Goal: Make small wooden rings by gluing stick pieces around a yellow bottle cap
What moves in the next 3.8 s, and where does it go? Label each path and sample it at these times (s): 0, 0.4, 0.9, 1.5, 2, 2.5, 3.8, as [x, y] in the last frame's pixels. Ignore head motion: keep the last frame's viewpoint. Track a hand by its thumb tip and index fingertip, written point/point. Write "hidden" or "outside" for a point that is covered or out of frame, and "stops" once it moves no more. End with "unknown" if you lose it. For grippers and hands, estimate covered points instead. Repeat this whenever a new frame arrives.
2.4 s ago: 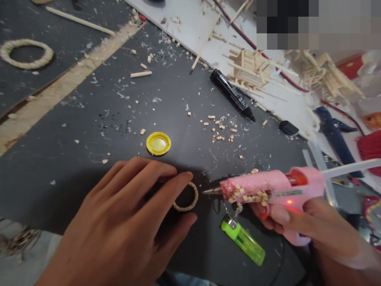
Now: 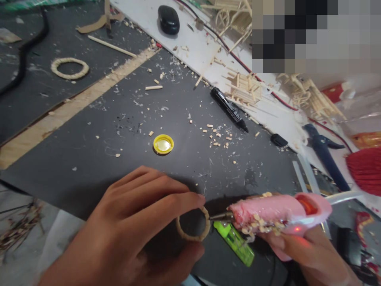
small wooden ring: [193, 223] [193, 224] [193, 222] [199, 214] [203, 214] [205, 219] [200, 216]
pink hot glue gun: [280, 214] [280, 214] [286, 213] [293, 211] [295, 212] [296, 218] [291, 215]
left hand: [191, 219]/[206, 210] [191, 227]/[205, 207] [197, 231]/[205, 204] [208, 222]/[211, 208] [216, 216]/[215, 208] [219, 215]/[213, 214] [215, 221]/[218, 215]

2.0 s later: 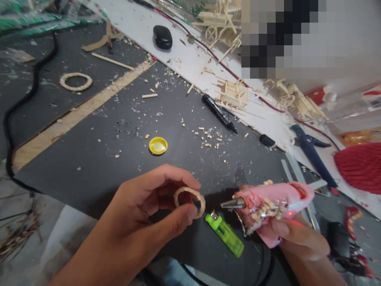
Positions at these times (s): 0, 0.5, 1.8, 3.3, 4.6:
left hand: [201, 204]/[200, 197] [202, 202]/[199, 202] [203, 210]/[204, 204] [201, 211]/[203, 204] [197, 197]/[207, 199]
right hand: [271, 222]/[270, 238] [268, 227]/[261, 235] [254, 218]/[249, 224] [249, 217]/[245, 215] unknown

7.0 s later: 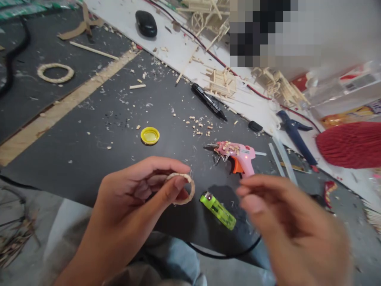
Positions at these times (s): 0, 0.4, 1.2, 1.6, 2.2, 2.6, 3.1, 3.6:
left hand: [191, 182]/[191, 177] [187, 181]/[189, 173] [187, 183]/[185, 175] [189, 194]/[186, 182] [189, 204]/[189, 175] [189, 207]/[189, 176] [191, 209]/[189, 174] [185, 205]/[187, 175]
right hand: [222, 178]/[223, 172] [191, 187]/[185, 197] [186, 186]/[185, 200] [185, 188]/[183, 201] [189, 187]/[187, 197] [188, 188]/[186, 198] [185, 188]/[183, 198] [221, 183]/[219, 186]

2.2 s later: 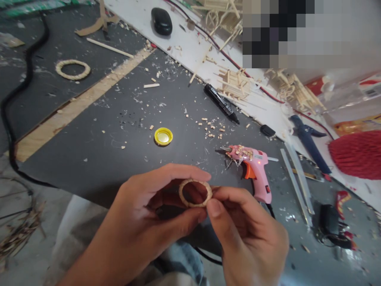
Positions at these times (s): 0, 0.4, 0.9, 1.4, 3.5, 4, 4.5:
small wooden ring: [195, 193] [195, 192] [194, 192] [192, 194] hidden hidden [199, 185]
pink hot glue gun: [251, 158] [251, 158] [251, 158] [251, 158] hidden hidden [279, 191]
right hand: [206, 192]/[206, 203] [206, 194]/[204, 205] [203, 194]/[201, 204] [241, 190]/[237, 193] unknown

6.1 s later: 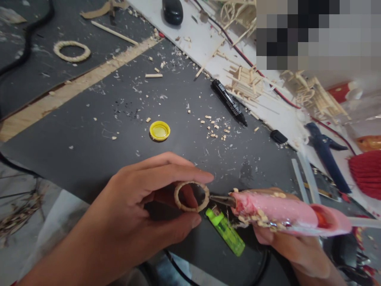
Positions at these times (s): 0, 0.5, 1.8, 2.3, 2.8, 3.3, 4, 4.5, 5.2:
small wooden ring: [192, 195] [191, 196] [180, 203] [165, 205] [168, 202] [170, 198] [160, 205] stops
pink hot glue gun: [289, 214] [289, 215] [268, 175] [255, 166] stops
tiny wooden stick piece: hidden hidden hidden hidden [209, 130] [206, 144] [192, 205] [190, 207] [187, 207]
left hand: [197, 209]/[217, 188] [195, 212]/[216, 191] [195, 229]/[204, 188] [180, 233]/[183, 189] unknown
right hand: [253, 220]/[242, 242] [249, 220]/[237, 229] [280, 179]/[270, 189] [249, 142]/[236, 145] [215, 130]/[210, 137] [228, 126]/[226, 131] [192, 199]/[191, 219] [195, 193]/[190, 211] [192, 203]/[182, 214]

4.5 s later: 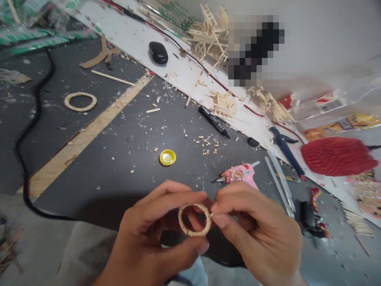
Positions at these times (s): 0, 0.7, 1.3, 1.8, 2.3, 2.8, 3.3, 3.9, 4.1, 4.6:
small wooden ring: [195, 218] [195, 219] [196, 221] [196, 222] [196, 224] [201, 217] [215, 232] [218, 237] [219, 245] hidden
left hand: [209, 242]/[210, 199] [210, 241]/[213, 199] [210, 235]/[215, 200] [208, 237]/[216, 203] [208, 239]/[218, 208] [191, 218]/[211, 207] [202, 229]/[225, 221] [212, 237]/[246, 226] [221, 252]/[245, 232] [159, 245]/[133, 204]
right hand: [211, 204]/[213, 217] [211, 212]/[210, 220] [215, 214]/[218, 214] [211, 213]/[216, 217] [215, 210]/[213, 214] [244, 179]/[240, 183] [263, 197]/[248, 214] [248, 205]/[269, 225] [241, 201]/[253, 220] [283, 154]/[288, 160]

